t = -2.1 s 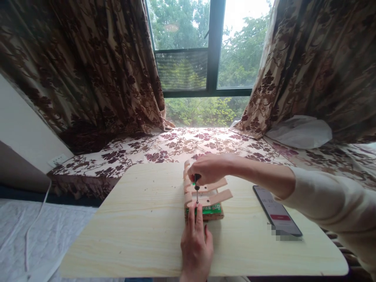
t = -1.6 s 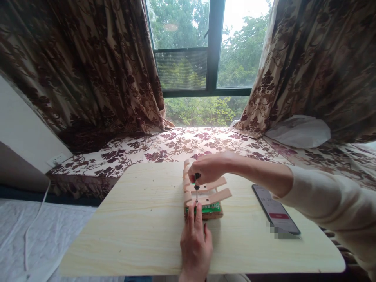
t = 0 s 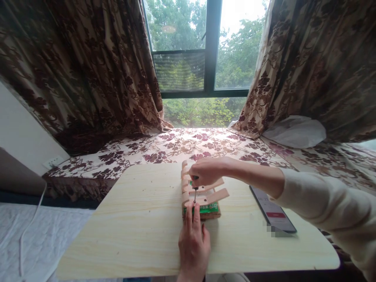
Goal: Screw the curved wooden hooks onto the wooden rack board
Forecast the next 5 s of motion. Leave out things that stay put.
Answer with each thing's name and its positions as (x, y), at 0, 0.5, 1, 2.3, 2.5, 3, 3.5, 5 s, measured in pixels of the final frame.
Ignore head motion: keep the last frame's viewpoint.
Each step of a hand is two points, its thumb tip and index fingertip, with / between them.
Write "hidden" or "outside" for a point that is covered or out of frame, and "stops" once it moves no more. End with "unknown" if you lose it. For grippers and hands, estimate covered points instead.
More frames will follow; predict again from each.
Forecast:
small screwdriver with green and black handle: (196, 187) (197, 190) hidden (197, 201) (197, 200) (198, 202) (198, 202) (199, 188)
right hand: (195, 185)/(195, 183) (198, 190)/(198, 187) (195, 196)/(199, 201) (196, 203)/(203, 202) (197, 203)/(205, 205) (198, 206)/(205, 208) (198, 206)/(204, 207) (203, 187)/(200, 191)

